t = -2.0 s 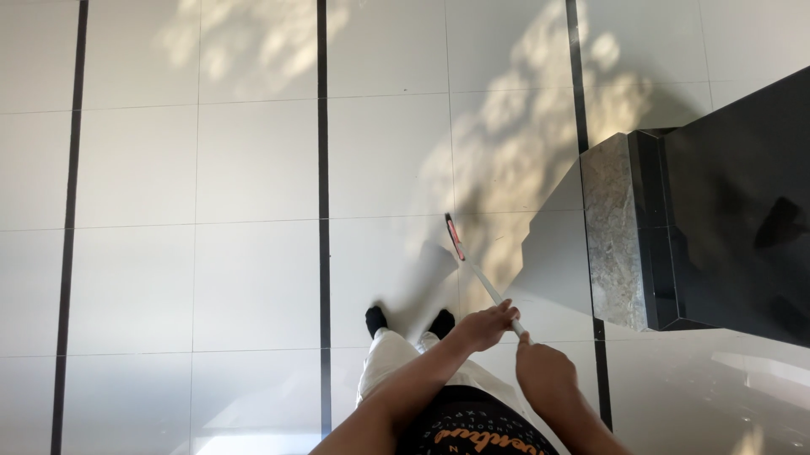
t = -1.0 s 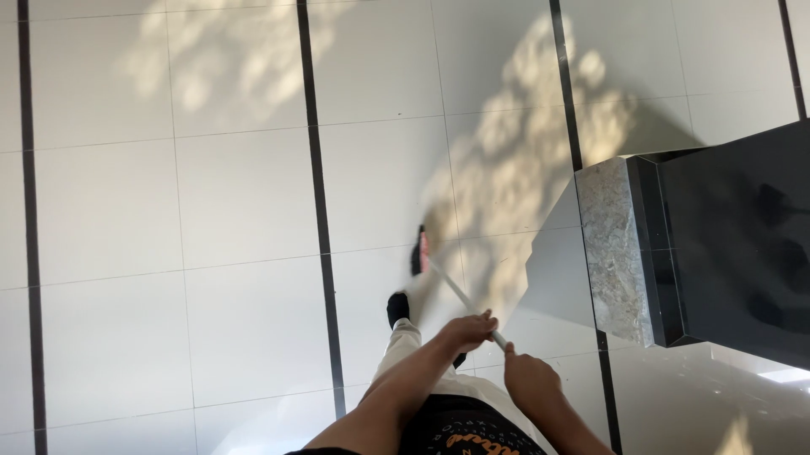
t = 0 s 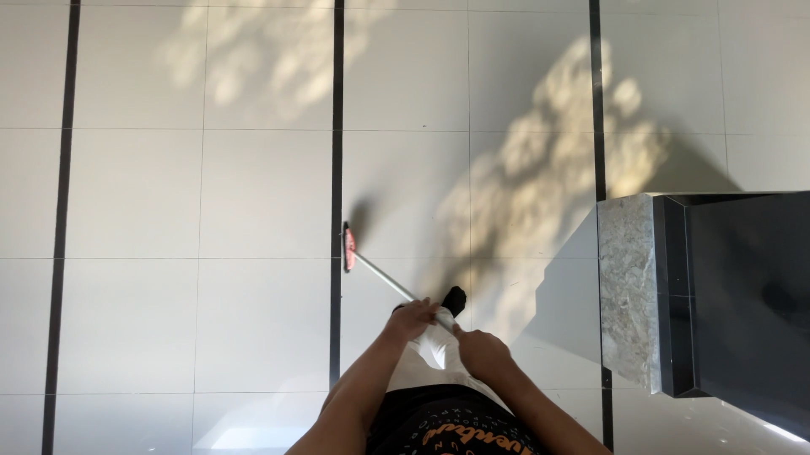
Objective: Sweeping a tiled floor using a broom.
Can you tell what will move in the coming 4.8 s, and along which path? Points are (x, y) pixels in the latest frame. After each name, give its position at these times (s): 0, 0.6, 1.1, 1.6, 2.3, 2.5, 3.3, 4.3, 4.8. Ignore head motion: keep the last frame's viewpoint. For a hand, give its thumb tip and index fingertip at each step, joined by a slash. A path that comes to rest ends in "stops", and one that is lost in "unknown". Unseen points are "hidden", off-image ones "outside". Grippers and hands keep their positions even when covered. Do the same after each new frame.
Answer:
pink broom with black bristles and a long pale handle: (386, 278) (527, 264) (409, 236) (423, 226) (435, 196) (388, 187) (523, 164) (432, 129) (464, 104)
left hand: (439, 322)/(438, 307) (556, 312)/(552, 308) (470, 279)/(462, 274) (467, 271)/(463, 268) (477, 250)/(475, 245) (436, 237)/(436, 232) (545, 210)/(542, 207) (467, 174)/(466, 171) (492, 154)/(491, 150)
right hand: (464, 339)/(460, 325) (580, 346)/(574, 316) (502, 298)/(491, 280) (488, 283)/(487, 273) (502, 275)/(497, 251) (465, 253)/(457, 233) (562, 232)/(559, 205) (485, 173)/(488, 170) (505, 158)/(506, 139)

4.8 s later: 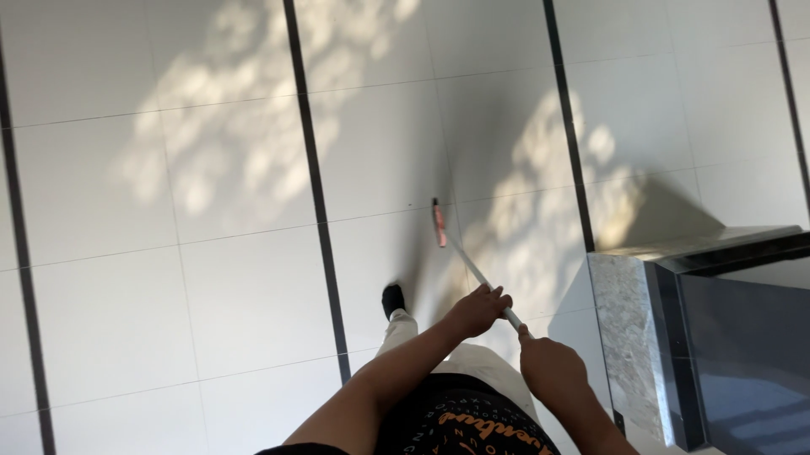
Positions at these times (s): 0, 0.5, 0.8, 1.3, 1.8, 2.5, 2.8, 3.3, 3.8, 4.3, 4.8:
pink broom with black bristles and a long pale handle: (473, 269) (361, 261) (356, 262) (430, 242) (436, 234) (401, 244) (471, 221) (411, 207) (442, 195) (429, 166) (391, 158)
left hand: (508, 317)/(505, 308) (416, 290)/(412, 284) (411, 283)/(405, 278) (483, 276)/(478, 273) (490, 273)/(485, 269) (451, 266)/(450, 264) (517, 259)/(513, 254) (465, 245)/(460, 242) (479, 235)/(478, 232) (460, 209)/(460, 206) (436, 195)/(435, 193)
right hand: (532, 352)/(526, 320) (445, 307)/(439, 295) (442, 293)/(434, 282) (519, 298)/(507, 276) (525, 302)/(513, 278) (489, 275)/(480, 263) (545, 279)/(542, 264) (501, 263)/(490, 245) (497, 252)/(500, 244) (476, 237)/(474, 216) (466, 199)/(458, 187)

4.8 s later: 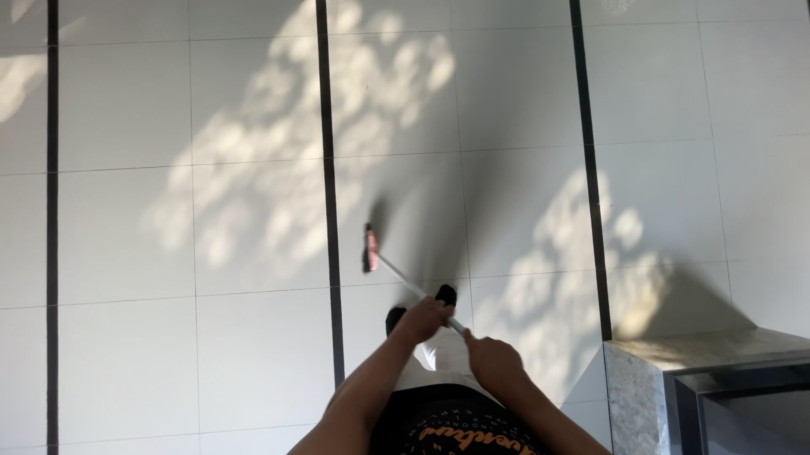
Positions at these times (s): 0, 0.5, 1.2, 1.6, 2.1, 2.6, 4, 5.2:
pink broom with black bristles and a long pale handle: (405, 281) (501, 258) (406, 243) (470, 235) (356, 207) (444, 189) (457, 132) (465, 87)
left hand: (447, 319)/(447, 316) (531, 305)/(526, 300) (448, 283)/(446, 279) (498, 283)/(495, 279) (403, 250)/(409, 240) (485, 233)/(483, 229) (480, 176)/(479, 175) (493, 130)/(491, 128)
right hand: (475, 346)/(469, 326) (554, 336)/(548, 309) (470, 300)/(471, 296) (508, 312)/(508, 287) (436, 268)/(425, 251) (505, 249)/(501, 234) (491, 192)/(490, 172) (509, 136)/(505, 120)

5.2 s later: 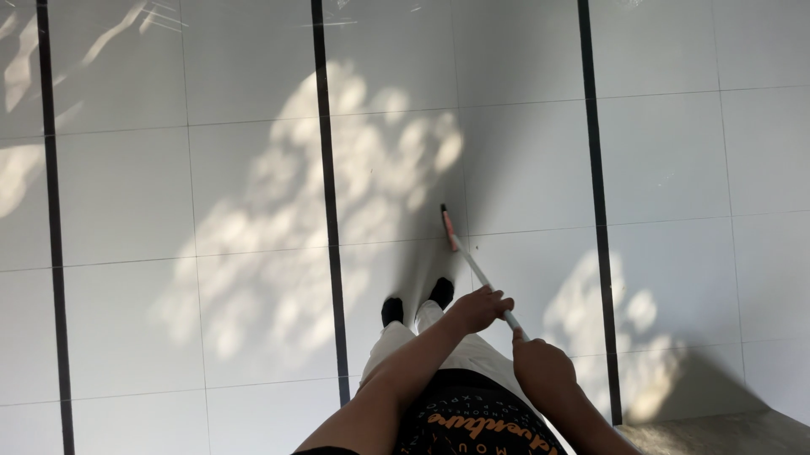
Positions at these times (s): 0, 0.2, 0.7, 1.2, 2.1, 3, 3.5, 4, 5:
pink broom with black bristles and a long pale handle: (477, 270) (475, 258) (348, 237) (431, 217) (340, 189) (369, 134) (424, 135) (391, 98) (447, 67)
left hand: (507, 315)/(504, 309) (507, 303)/(504, 298) (397, 267)/(394, 266) (456, 263)/(457, 260) (389, 228)/(392, 219) (417, 178)/(416, 174) (455, 180)/(456, 175) (423, 145)/(423, 143) (468, 110)/(468, 108)
right hand: (525, 355)/(520, 326) (526, 344)/(520, 316) (431, 292)/(417, 272) (465, 292)/(469, 273) (417, 239)/(406, 222) (456, 197)/(438, 176) (467, 192)/(467, 179) (436, 164)/(439, 153) (479, 126)/(477, 110)

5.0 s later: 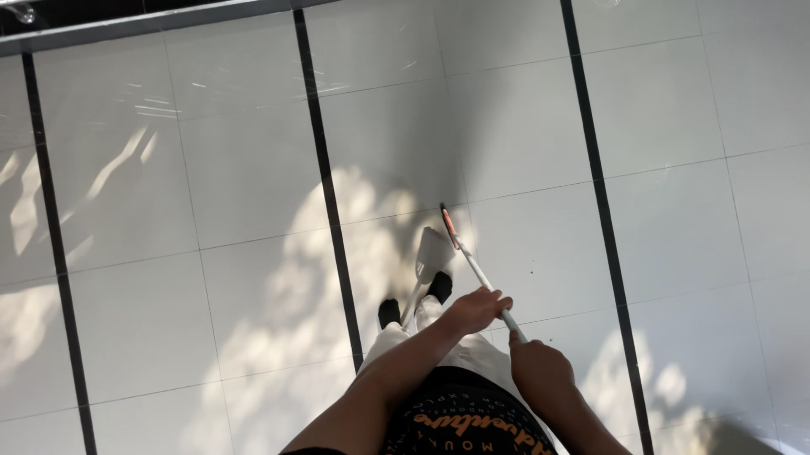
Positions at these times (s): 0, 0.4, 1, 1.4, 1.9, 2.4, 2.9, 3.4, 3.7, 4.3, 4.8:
pink broom with black bristles and a long pale handle: (478, 272) (407, 258) (487, 315) (464, 310) (505, 347) (535, 338) (404, 303) (396, 290) (410, 272) (467, 239) (426, 223)
left hand: (504, 314)/(503, 309) (452, 299)/(451, 295) (506, 366)/(508, 359) (493, 366)/(495, 356) (533, 396)/(531, 390) (552, 377)/(566, 354) (348, 366)/(345, 365) (326, 360)/(327, 360) (318, 336)/(319, 335) (329, 319)/(330, 321) (359, 274)/(357, 277)
right hand: (523, 358)/(517, 329) (492, 333)/(476, 307) (519, 414)/(515, 382) (520, 422)/(518, 393) outside/(560, 421) (602, 445)/(607, 424) (478, 342)/(479, 333) (463, 319)/(463, 296) (490, 302)/(491, 295) (568, 276)/(565, 267) (503, 245)/(502, 241)

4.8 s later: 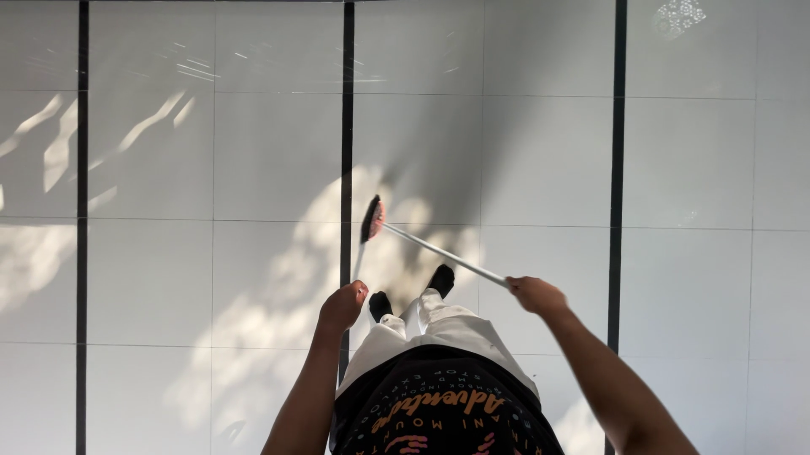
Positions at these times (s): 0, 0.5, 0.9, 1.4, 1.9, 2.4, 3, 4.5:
pink broom with black bristles and a long pale handle: (439, 250) (553, 249) (428, 233) (488, 220) (404, 207) (426, 193) (423, 180) (475, 230)
left hand: (365, 291)/(363, 292) (372, 307)/(370, 308) (375, 288)/(371, 287) (319, 274)/(316, 274) (316, 247)/(314, 248) (293, 258)/(292, 262) (338, 251)/(338, 252) (309, 239)/(308, 239)
right hand: (510, 288)/(510, 282) (643, 296)/(638, 288) (503, 263)/(501, 260) (567, 264)/(566, 258) (486, 238)/(487, 233) (505, 223)/(505, 221) (516, 196)/(514, 195) (549, 281)/(550, 277)

